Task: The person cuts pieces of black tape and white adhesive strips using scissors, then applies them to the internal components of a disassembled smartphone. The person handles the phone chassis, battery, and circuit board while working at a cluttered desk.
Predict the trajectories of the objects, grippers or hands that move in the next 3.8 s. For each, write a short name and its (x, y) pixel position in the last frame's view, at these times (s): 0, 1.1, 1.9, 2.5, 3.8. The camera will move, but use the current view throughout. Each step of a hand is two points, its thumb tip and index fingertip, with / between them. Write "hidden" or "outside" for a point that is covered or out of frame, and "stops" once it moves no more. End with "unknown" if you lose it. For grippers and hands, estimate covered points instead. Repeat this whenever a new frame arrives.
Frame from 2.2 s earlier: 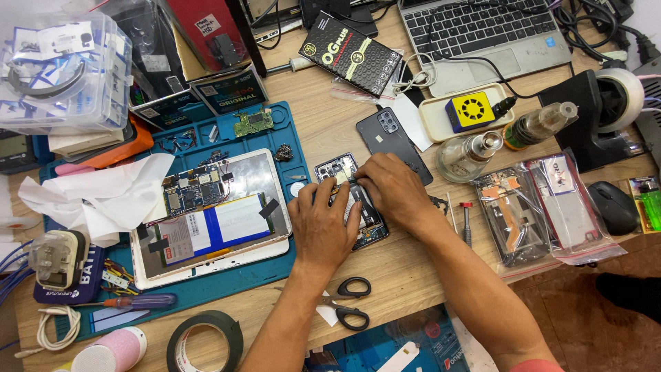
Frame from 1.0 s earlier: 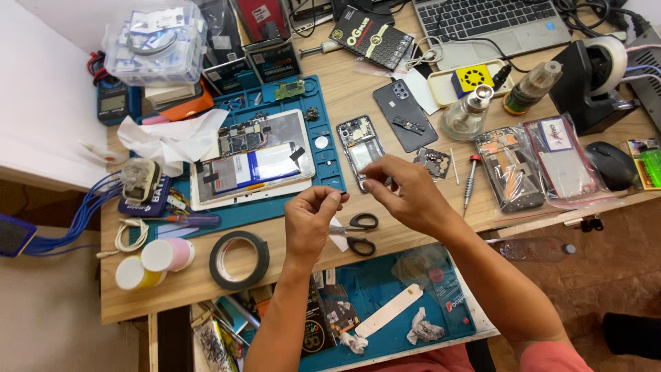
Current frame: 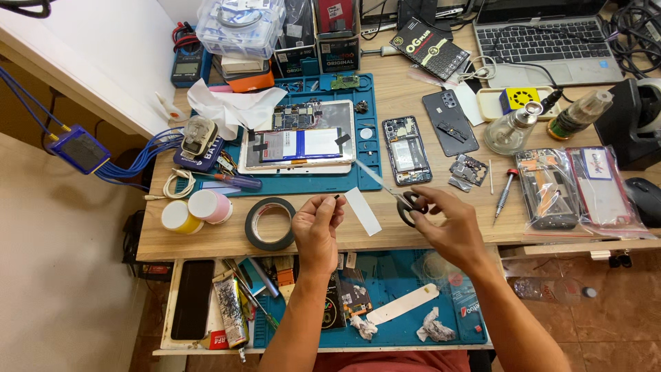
black-handled scissors: (395, 194) (386, 229) (386, 229) (391, 225) (410, 221)
small piece of black tape: (337, 196) (378, 210) (373, 210) hidden hidden
left hand: (332, 200)/(337, 199) (373, 212)/(377, 210) (372, 213)/(375, 213) (349, 214)/(336, 195) (333, 188)/(326, 157)
right hand: (412, 214)/(411, 187) (386, 253)/(381, 228) (385, 250)/(382, 228) (397, 244)/(392, 216) (430, 235)/(425, 217)

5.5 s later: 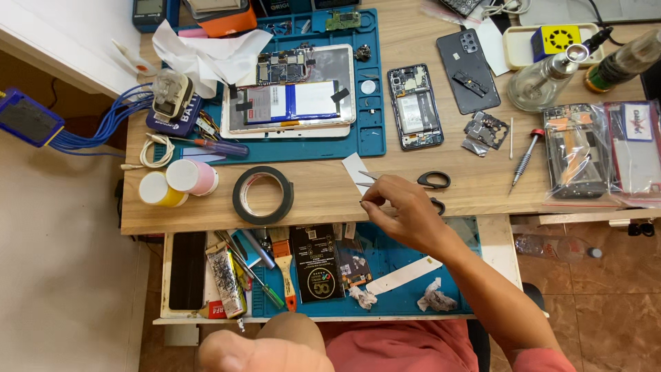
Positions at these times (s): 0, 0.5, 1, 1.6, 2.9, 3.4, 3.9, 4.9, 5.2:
opened smartphone chassis: (415, 106) (415, 106) (415, 106) (415, 106) (416, 104) (412, 108) (391, 99) (383, 85) (384, 83)
small piece of black tape: (362, 203) (344, 220) hidden hidden (448, 91) (449, 84) (442, 79) (401, 50) (402, 50)
right hand: (365, 204)/(366, 206) (351, 219)/(353, 221) (337, 259)/(337, 265) (336, 245)/(336, 244) (455, 102)/(451, 97) (447, 106)/(457, 91) (449, 83)/(449, 78) (406, 46)/(404, 48) (406, 47)/(404, 50)

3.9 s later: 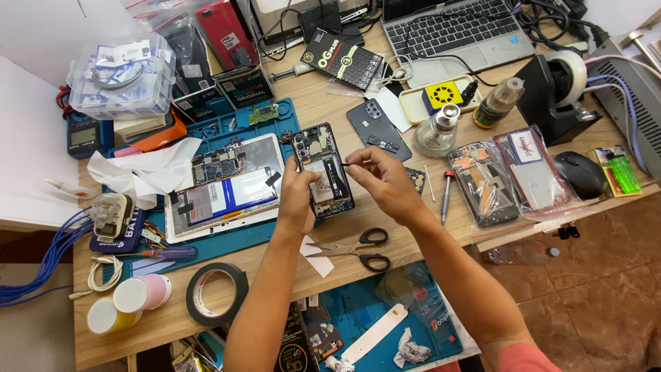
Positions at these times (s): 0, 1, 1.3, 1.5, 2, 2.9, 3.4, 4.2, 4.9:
opened smartphone chassis: (322, 172) (310, 162) (311, 161) (310, 161) (311, 162) (310, 166) (312, 165) (310, 161) (313, 159)
small piece of black tape: (345, 164) (310, 143) (310, 142) (310, 141) (311, 142) (309, 141) (316, 145) (315, 140) (307, 136)
left hand: (311, 176)/(305, 156) (295, 139)/(298, 135) (296, 137)/(298, 136) (295, 136)/(299, 136) (296, 133)/(300, 136) (295, 137)/(298, 141) (298, 136)/(301, 140) stops
right hand: (351, 167)/(351, 161) (313, 138)/(312, 140) (313, 139)/(312, 141) (313, 139)/(313, 140) (315, 139)/(314, 141) (322, 131)/(310, 139) (318, 141)/(323, 133) (318, 137)/(324, 131) (311, 136)/(310, 132)

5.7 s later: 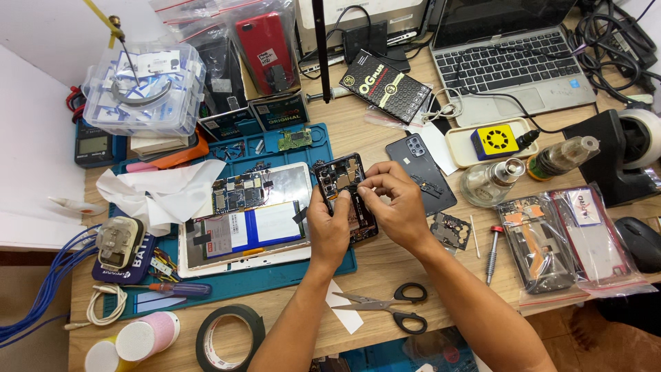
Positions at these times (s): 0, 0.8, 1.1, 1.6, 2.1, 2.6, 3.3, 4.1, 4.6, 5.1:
opened smartphone chassis: (346, 200) (348, 201) (347, 202) (347, 202) (349, 203) (352, 205) (355, 208) stops
left hand: (344, 187)/(349, 188) (348, 184)/(351, 189) (348, 183)/(349, 189) (342, 182)/(347, 188) (346, 186)/(348, 193) (346, 193)/(358, 186) (344, 199)/(358, 185) stops
right hand: (361, 188)/(360, 185) (363, 189)/(361, 186) (361, 189)/(361, 186) (370, 184)/(366, 174) (359, 191)/(372, 170) (364, 188)/(375, 165) (365, 192)/(372, 150) (364, 192)/(373, 149) (373, 191)/(370, 151) (371, 193)/(371, 146)

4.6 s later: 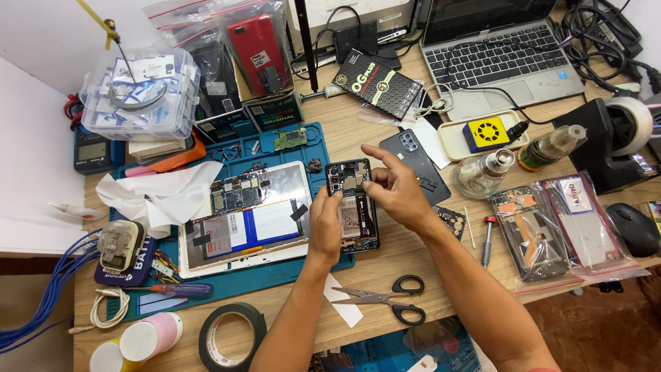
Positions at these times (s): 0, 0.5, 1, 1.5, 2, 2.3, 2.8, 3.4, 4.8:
opened smartphone chassis: (352, 206) (352, 207) (355, 207) (353, 208) (354, 209) (351, 209) (351, 210) (368, 230) (382, 256)
roll of black tape: (232, 338) (232, 338) (232, 338) (232, 338) (232, 338) (232, 338) (232, 338) (232, 338) (271, 344)
left hand: (340, 196)/(352, 187) (341, 194)/(354, 185) (338, 195)/(342, 179) (345, 190)/(342, 174) (329, 201)/(336, 187) (344, 192)/(344, 176) (322, 177)/(327, 169) (311, 197)/(324, 178) outside/(250, 340)
right hand: (367, 186)/(363, 147) (365, 188)/(364, 142) (364, 190)/(364, 142) (364, 192)/(363, 143) (360, 194)/(358, 142) (365, 192)/(364, 142) (350, 226)/(371, 158) (368, 257)/(389, 184) (408, 325)/(395, 306)

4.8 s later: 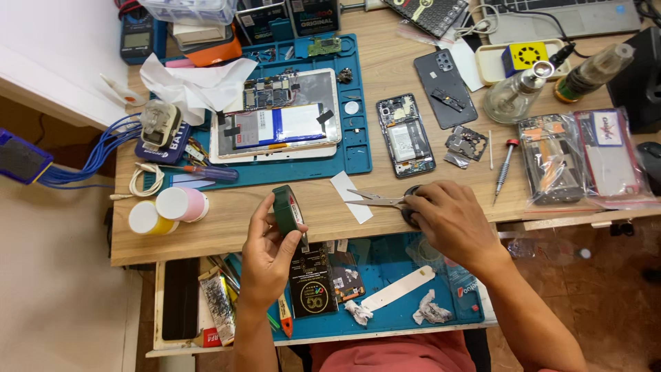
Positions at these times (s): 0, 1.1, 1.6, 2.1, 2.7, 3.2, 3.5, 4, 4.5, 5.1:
black-handled scissors: (397, 204) (396, 217) (386, 250) (375, 259) (375, 268) (377, 266) (377, 260) (374, 255) (371, 255) (378, 262)
roll of black tape: (289, 216) (310, 214) (320, 204) (340, 206) (342, 204) (353, 208) (355, 205) (366, 207) (365, 206) (368, 211)
left hand: (295, 233)/(274, 197) (313, 238)/(307, 215) (312, 234)/(314, 217) (321, 222)/(312, 205) (321, 229)/(323, 216) (333, 230)/(335, 220) (337, 229)/(338, 210) (351, 236)/(343, 194) (350, 238)/(342, 197) (343, 229)/(346, 200)
right hand: (417, 217)/(408, 199) (419, 228)/(409, 189) (399, 285)/(374, 252) (383, 288)/(364, 268) (409, 297)/(372, 286) (402, 290)/(367, 279) (399, 286)/(365, 274) (397, 279)/(364, 269) (393, 280)/(360, 268) (406, 293)/(368, 273)

